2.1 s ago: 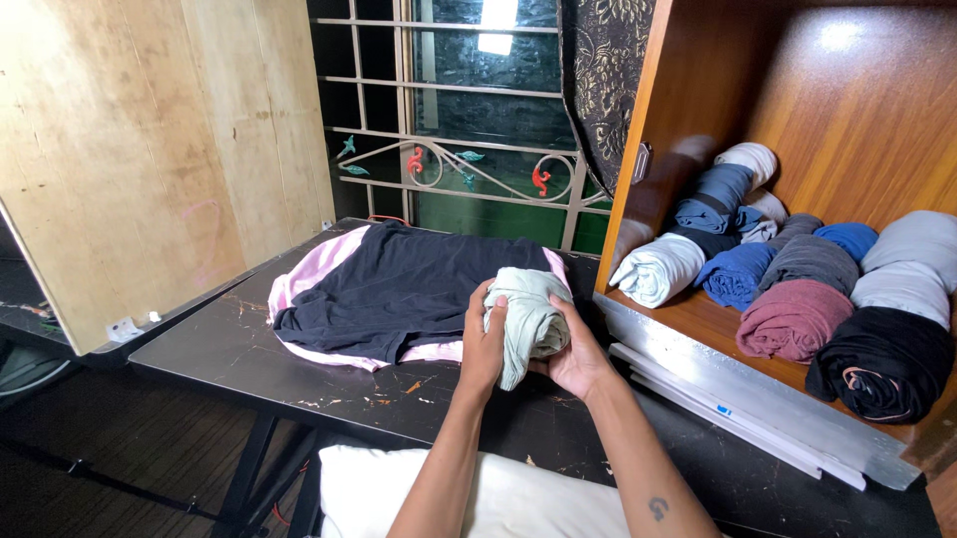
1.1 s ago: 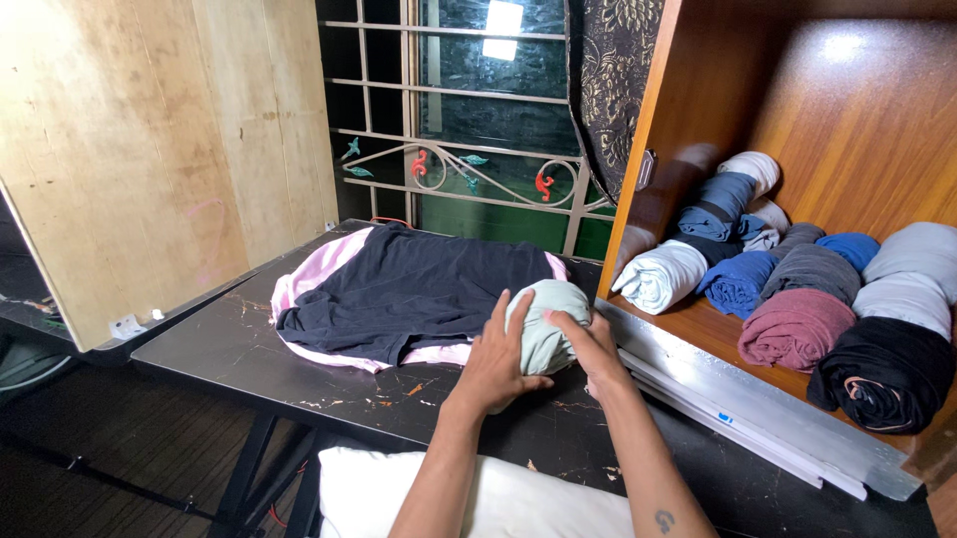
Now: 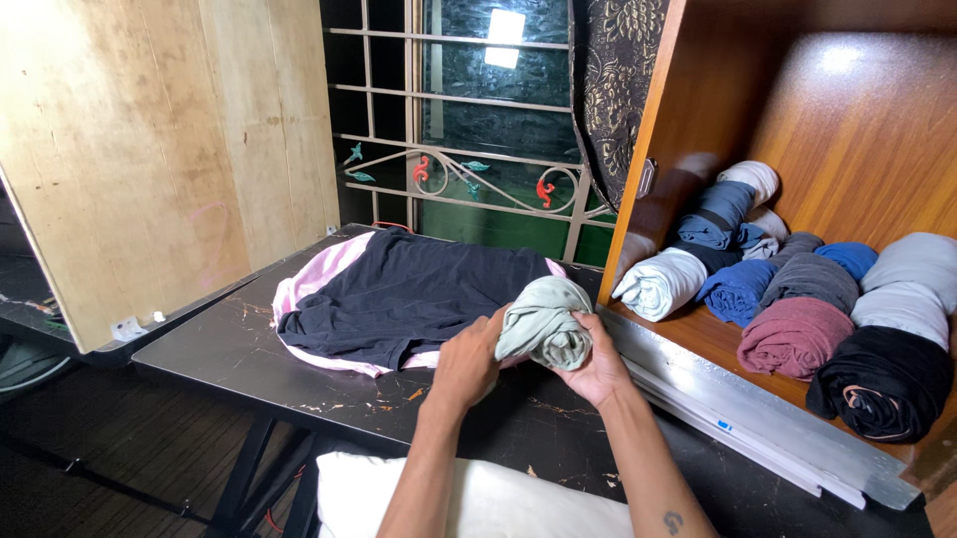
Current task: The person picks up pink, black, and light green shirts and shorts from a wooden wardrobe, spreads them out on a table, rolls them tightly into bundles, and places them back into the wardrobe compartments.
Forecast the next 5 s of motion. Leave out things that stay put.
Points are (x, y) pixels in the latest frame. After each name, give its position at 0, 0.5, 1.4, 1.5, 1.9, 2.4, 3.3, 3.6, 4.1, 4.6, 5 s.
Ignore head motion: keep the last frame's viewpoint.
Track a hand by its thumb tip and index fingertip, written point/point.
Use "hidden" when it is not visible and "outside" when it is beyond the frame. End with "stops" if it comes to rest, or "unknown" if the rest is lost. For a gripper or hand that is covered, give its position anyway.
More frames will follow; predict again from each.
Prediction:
light green pants: (544, 323) (522, 353) (522, 322) (530, 324) (534, 326) (514, 328) (542, 358) (526, 317) (529, 331) (520, 331) (519, 359)
left hand: (505, 349)/(510, 302) (469, 422)/(453, 328) (536, 365)/(489, 287) (539, 378)/(495, 288) (500, 376)/(502, 295) (423, 343)/(460, 283) (532, 405)/(534, 310) (540, 359)/(498, 280) (530, 385)/(513, 343) (461, 360)/(465, 292) (513, 418)/(490, 309)
right hand: (579, 312)/(554, 311) (537, 351)/(565, 317) (539, 339)/(513, 351) (547, 336)/(522, 346) (563, 323)/(527, 329) (572, 317)/(558, 314) (537, 338)/(533, 321) (555, 323)/(535, 324) (567, 324)/(538, 327) (569, 324)/(571, 324) (563, 337)/(605, 319)

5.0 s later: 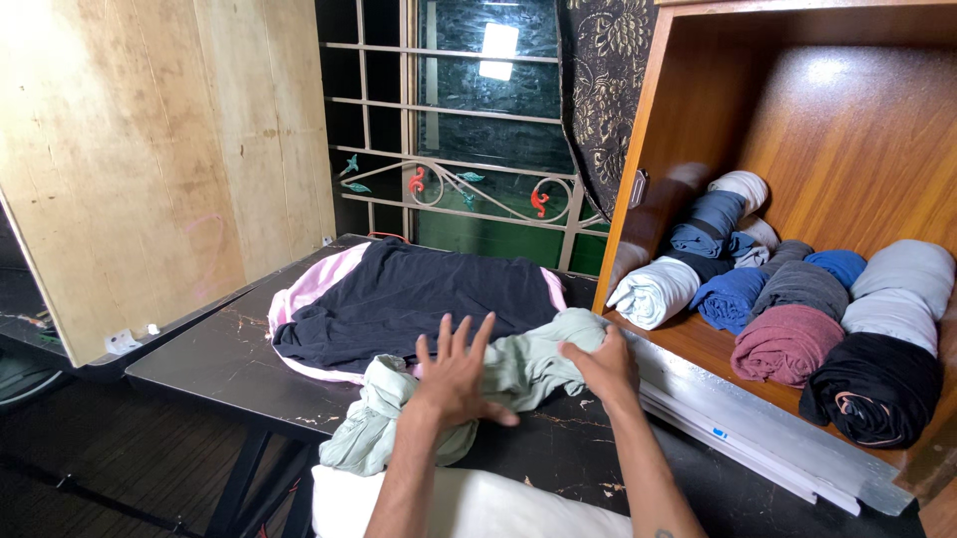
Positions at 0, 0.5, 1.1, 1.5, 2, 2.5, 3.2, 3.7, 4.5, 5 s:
light green pants: (516, 368) (431, 393) (427, 395) (425, 396) (422, 397) (512, 352) (425, 394) stops
left hand: (510, 426)/(486, 318) (545, 408)/(527, 302) (530, 367)/(492, 278) (562, 398)/(493, 283) (503, 384)/(509, 297) (484, 391)/(491, 309) (530, 405)/(510, 296) (534, 402)/(510, 291) (516, 388)/(518, 297) (500, 383)/(522, 303)
right hand: (559, 345)/(601, 327) (520, 355)/(526, 338) (557, 315)/(535, 330) (545, 341)/(527, 342) (562, 324)/(541, 329) (568, 326)/(600, 307) (526, 342)/(541, 318) (566, 327)/(549, 328) (556, 332)/(543, 325) (561, 339)/(574, 316)

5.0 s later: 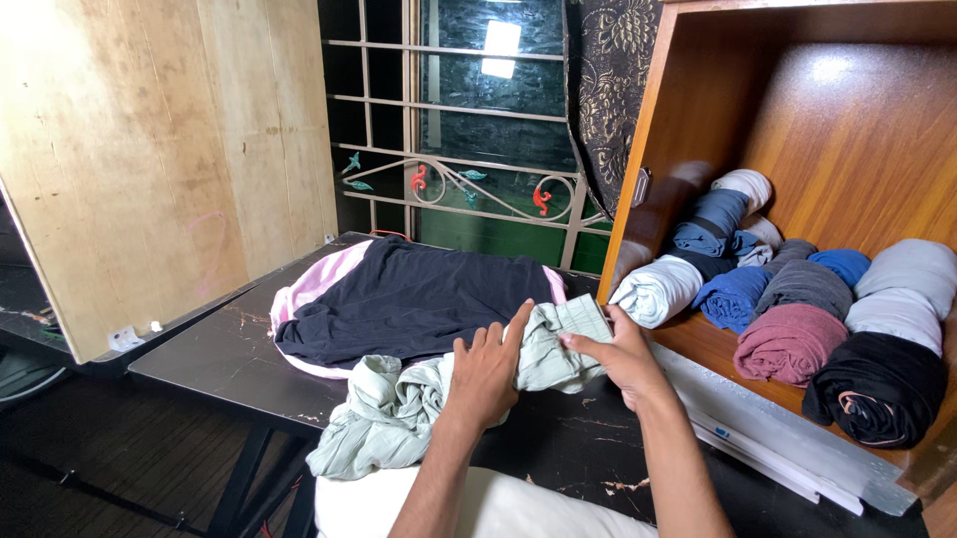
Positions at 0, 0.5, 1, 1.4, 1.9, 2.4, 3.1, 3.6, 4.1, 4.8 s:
light green pants: (428, 393) (436, 396) (435, 398) (514, 383) (507, 397) (506, 384) (504, 355) (500, 260) (505, 174) (488, 253)
left hand: (502, 381)/(525, 301) (573, 393)/(551, 321) (526, 351)/(522, 334) (494, 330)/(500, 328) (510, 325)/(517, 334) (463, 325)/(469, 319) (396, 293)/(396, 285) (385, 113)/(382, 101) outside (317, 14)/(309, 25)
right hand: (564, 338)/(577, 315) (556, 340)/(570, 312) (548, 353)/(547, 317) (614, 328)/(612, 314) (535, 333)/(533, 336) (618, 325)/(618, 322) (664, 289)/(660, 292) (701, 148)/(703, 146) outside (654, 79)/(664, 99)

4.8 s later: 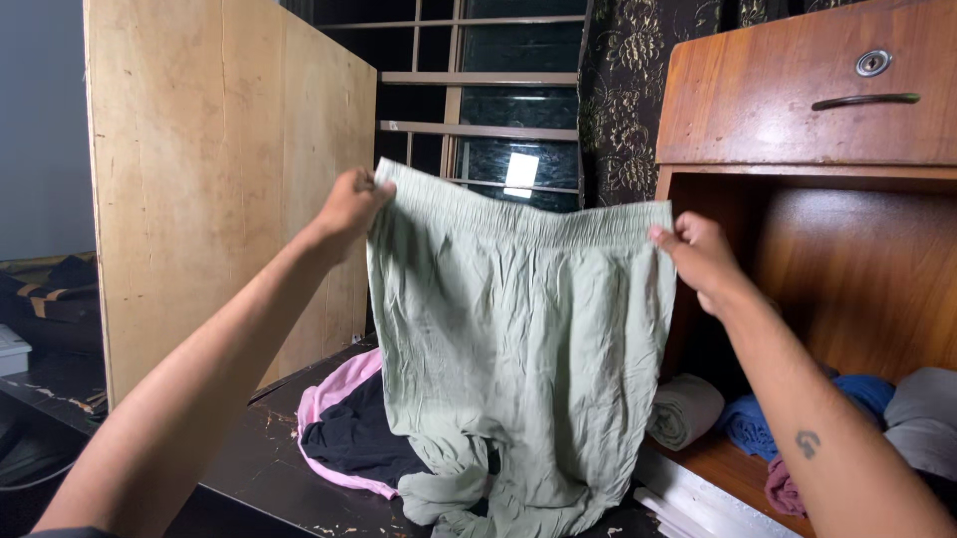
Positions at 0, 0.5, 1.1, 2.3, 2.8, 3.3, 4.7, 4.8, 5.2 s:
light green pants: (516, 366) (483, 458) (480, 454) (491, 369) (490, 383) (499, 395) (516, 406) stops
pale blue-white rolled garment: (683, 411) (683, 411) (683, 411) (683, 411) (683, 411) (683, 411) (671, 400) (672, 401) (666, 363)
left hand: (393, 183)/(385, 188) (426, 493)/(451, 396) (437, 535)/(467, 477) (407, 394)/(412, 379) (422, 420)/(410, 402) (402, 467)/(405, 433) (469, 460)/(449, 444) (471, 453)/(449, 445) (555, 386)/(535, 383)
right hand: (650, 231)/(660, 245) (546, 472)/(544, 429) (527, 524)/(522, 500) (566, 410)/(565, 390) (548, 451)/(564, 448) (560, 481)/(574, 462) (663, 403)/(678, 395) (667, 398)/(679, 391) (679, 363)/(686, 353)

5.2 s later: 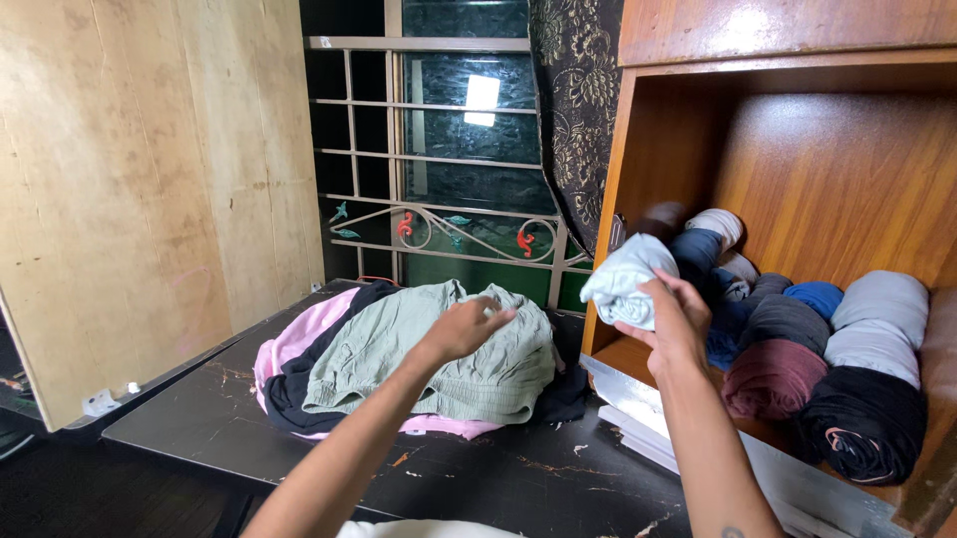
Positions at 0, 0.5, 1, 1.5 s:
pale blue-white rolled garment: (628, 282) (578, 307) (520, 350) (510, 360)
left hand: (516, 317)/(496, 316) (556, 291)/(552, 293) (488, 348)/(492, 345) (481, 351)/(478, 355)
right hand: (642, 282)/(650, 272) (600, 311)/(590, 318) (557, 352)/(521, 361) (554, 354)/(519, 355)

